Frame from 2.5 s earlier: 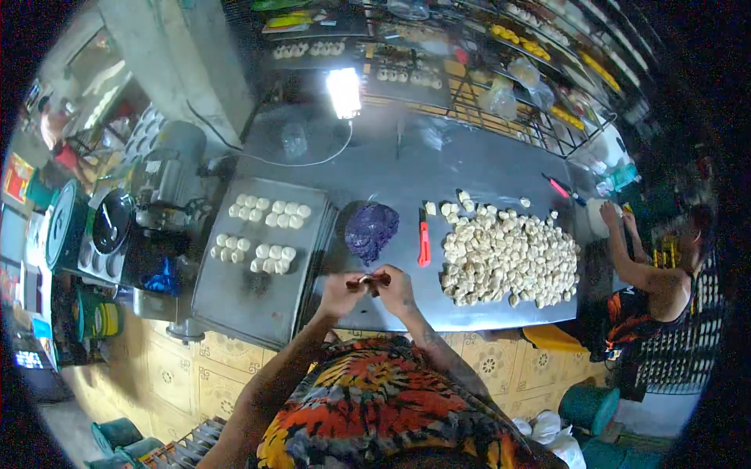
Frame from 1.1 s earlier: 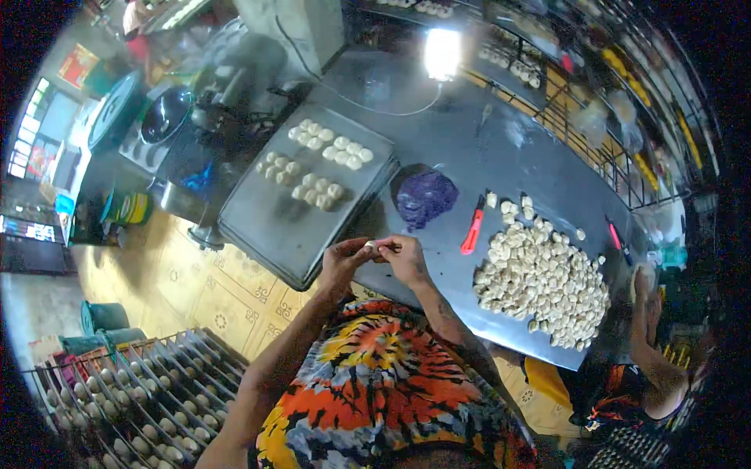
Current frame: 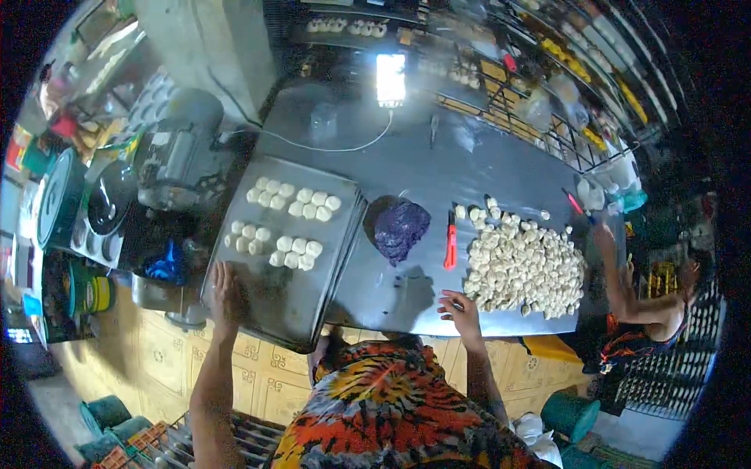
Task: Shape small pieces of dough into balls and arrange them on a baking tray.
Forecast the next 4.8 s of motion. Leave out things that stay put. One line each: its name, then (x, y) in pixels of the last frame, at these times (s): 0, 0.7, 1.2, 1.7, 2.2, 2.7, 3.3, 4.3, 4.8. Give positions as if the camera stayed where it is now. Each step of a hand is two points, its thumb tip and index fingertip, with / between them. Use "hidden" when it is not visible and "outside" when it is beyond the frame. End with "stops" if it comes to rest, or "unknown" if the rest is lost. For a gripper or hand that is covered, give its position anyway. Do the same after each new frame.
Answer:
small white dough piece: hidden hidden (396, 278) (356, 286) (385, 301) (403, 268) (404, 280) (367, 282) (290, 283)
left hand: (237, 280)/(231, 265) (345, 303)/(344, 294) (392, 288)/(391, 279) (357, 294)/(357, 290) (386, 305)/(386, 303) (404, 274)/(404, 270) (401, 283)/(402, 279) (357, 290)/(358, 284) (223, 288)/(212, 275)
right hand: (447, 304)/(446, 293) (499, 278)/(498, 271) (419, 260)/(420, 250) (413, 239)/(416, 229) (407, 233)/(408, 231) (403, 282)/(403, 270) (409, 284)/(408, 275) (375, 284)/(368, 272) (344, 305)/(335, 291)

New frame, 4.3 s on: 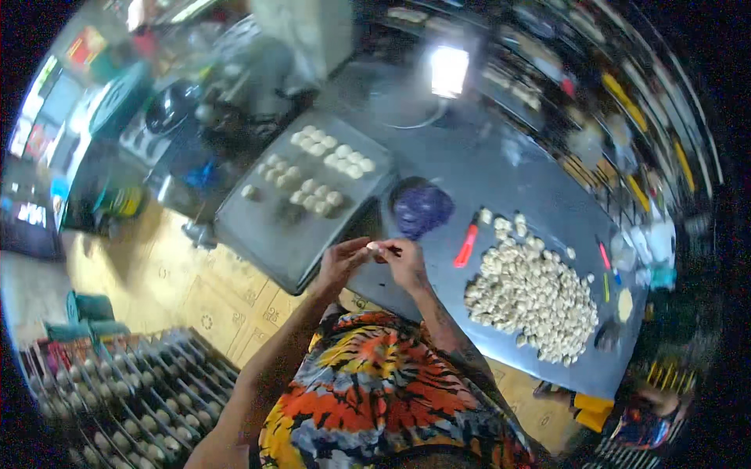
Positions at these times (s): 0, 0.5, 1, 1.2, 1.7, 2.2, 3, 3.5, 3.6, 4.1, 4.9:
small white dough piece: (373, 246) (302, 222) (241, 201) stops
small white dough piece: hidden hidden hidden hidden (395, 259) (350, 248) (398, 265) (400, 244) (398, 247) (418, 263) (373, 259)
dab of purple filling: hidden hidden hidden hidden hidden hidden (415, 238) (404, 247) (399, 253) hidden hidden
left hand: (361, 249)/(365, 246) (242, 210)/(237, 195) (249, 215)/(254, 201) (277, 245)/(274, 229) (395, 266)/(399, 259) (351, 257)/(353, 252) (400, 267)/(400, 268) (396, 246)/(398, 247) (395, 248)/(396, 249) (413, 261)/(416, 260) (365, 260)/(367, 249)
right hand: (382, 253)/(378, 240) (345, 262)/(341, 246) (435, 277)/(434, 264) (491, 263)/(494, 252) (412, 259)/(413, 249) (424, 239)/(431, 229) (421, 245)/(421, 240) (413, 253)/(414, 244) (406, 254)/(407, 245) (423, 268)/(425, 260) (384, 265)/(380, 258)

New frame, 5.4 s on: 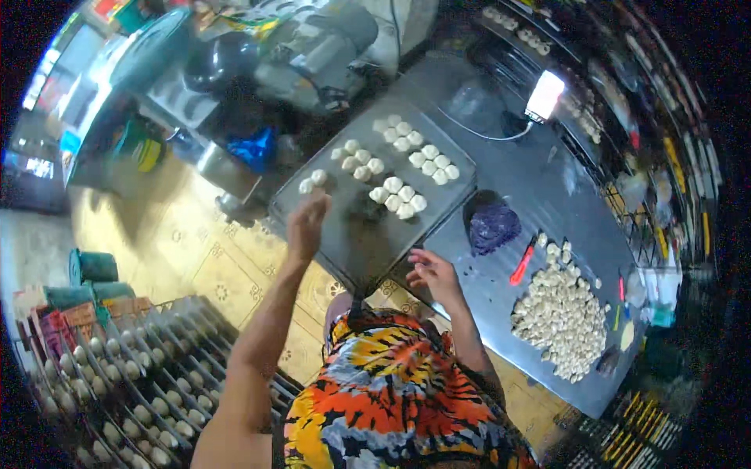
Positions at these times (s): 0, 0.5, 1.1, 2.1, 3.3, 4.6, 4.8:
small white dough piece: hidden hidden hidden (427, 248) (466, 267) (469, 274) (423, 254)
left hand: (327, 211)/(327, 201) (324, 190)/(332, 177) (442, 290)/(450, 282) (427, 252)/(426, 252) (459, 268)/(457, 268) (466, 280)/(467, 270) (414, 258)/(414, 249)
right hand: (415, 270)/(412, 253) (519, 298)/(524, 286) (536, 304)/(539, 296) (505, 237)/(509, 231) (469, 275)/(469, 269) (470, 279)/(467, 273) (429, 261)/(425, 254)

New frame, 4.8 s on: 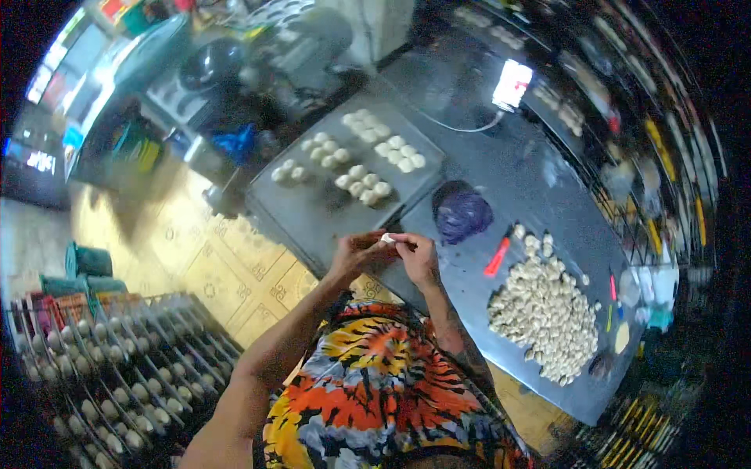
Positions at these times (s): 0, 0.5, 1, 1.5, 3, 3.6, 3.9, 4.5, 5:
small white dough piece: (387, 239) (322, 210) (305, 196) (288, 182) stops
small white dough piece: hidden hidden hidden hidden (402, 260) (422, 272) (423, 247) (444, 267) (442, 293)
left hand: (378, 242)/(379, 235) (317, 216)/(320, 210) (291, 203)/(298, 182) (284, 198)/(289, 178) (402, 264)/(399, 262) (420, 280)/(415, 275) (428, 256)/(426, 256) (439, 271)/(439, 268) (431, 288)/(434, 285)
right hand: (395, 248)/(391, 241) (331, 219)/(326, 209) (401, 269)/(399, 256) (490, 282)/(494, 273) (443, 251)/(443, 250) (442, 262)/(442, 256) (416, 265)/(419, 255) (441, 272)/(443, 261) (440, 294)/(440, 287)

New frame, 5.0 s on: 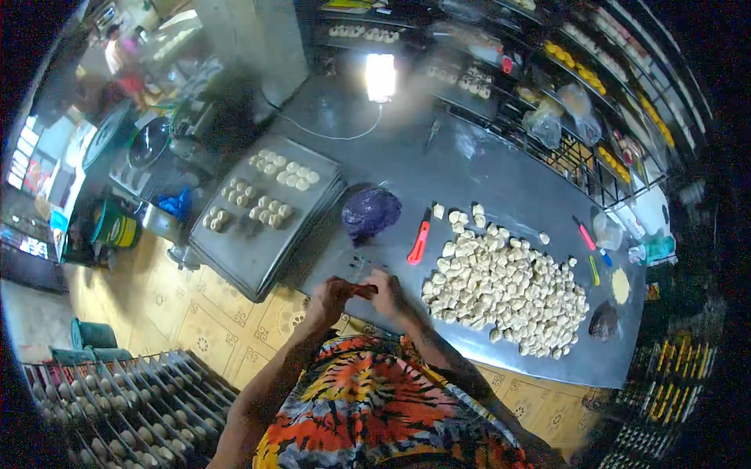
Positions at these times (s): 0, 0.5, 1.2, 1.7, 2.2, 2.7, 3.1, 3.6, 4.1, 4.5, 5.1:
small white dough piece: (356, 290) (307, 264) (260, 237) (232, 220) stops
small white dough piece: hidden hidden hidden hidden (339, 263) (312, 256) (341, 257) (344, 253) (341, 249) (329, 257) (315, 266)
dab of purple filling: hidden hidden hidden hidden hidden hidden (361, 242) (344, 255) hidden hidden hidden
left hand: (347, 288)/(352, 285) (298, 271)/(299, 262) (237, 237)/(242, 224) (247, 240)/(249, 225) (338, 274)/(341, 267) (313, 266)/(313, 268) (344, 259)/(346, 263) (341, 260)/(343, 258) (343, 256)/(344, 253) (365, 279)/(367, 269) (313, 270)/(317, 264)
right hand: (359, 292)/(358, 285) (316, 268)/(315, 266) (321, 283)/(323, 273) (441, 265)/(443, 258) (362, 254)/(364, 243) (367, 241)/(370, 231) (365, 247)/(366, 244) (359, 259)/(359, 251) (348, 263)/(353, 251) (368, 279)/(369, 274) (329, 270)/(326, 266)

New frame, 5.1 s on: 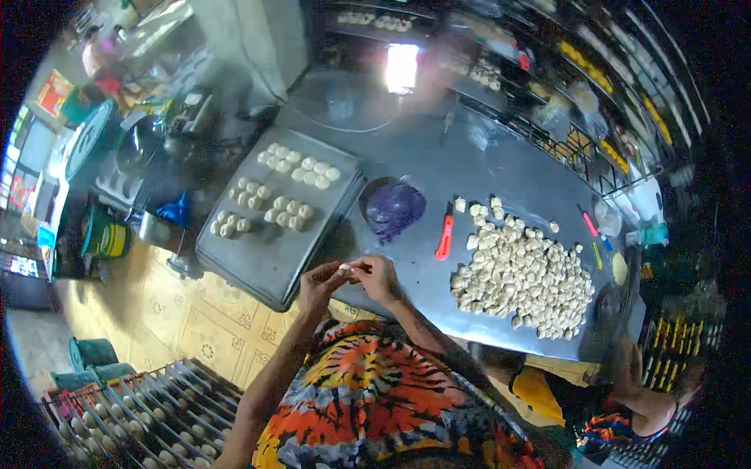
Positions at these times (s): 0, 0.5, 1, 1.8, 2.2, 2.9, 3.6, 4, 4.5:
small white dough piece: (345, 270) hidden hidden (236, 234) stops
small white dough piece: hidden hidden hidden (413, 276) (338, 257) (360, 262) (378, 256) (384, 258) hidden
left hand: (343, 274)/(345, 266) (247, 255)/(245, 241) (242, 250)/(245, 232) (401, 280)/(406, 274) (336, 266)/(339, 262) (366, 261)/(367, 265) (374, 261)/(377, 255) (380, 264)/(383, 258) (389, 280)/(393, 273)
right hand: (356, 271)/(353, 267) (324, 282)/(319, 267) (450, 285)/(453, 269) (420, 278)/(422, 264) (395, 230)/(399, 217) (394, 230)/(394, 226) (387, 265)/(388, 250) (388, 270)/(393, 255) (400, 283)/(396, 270)

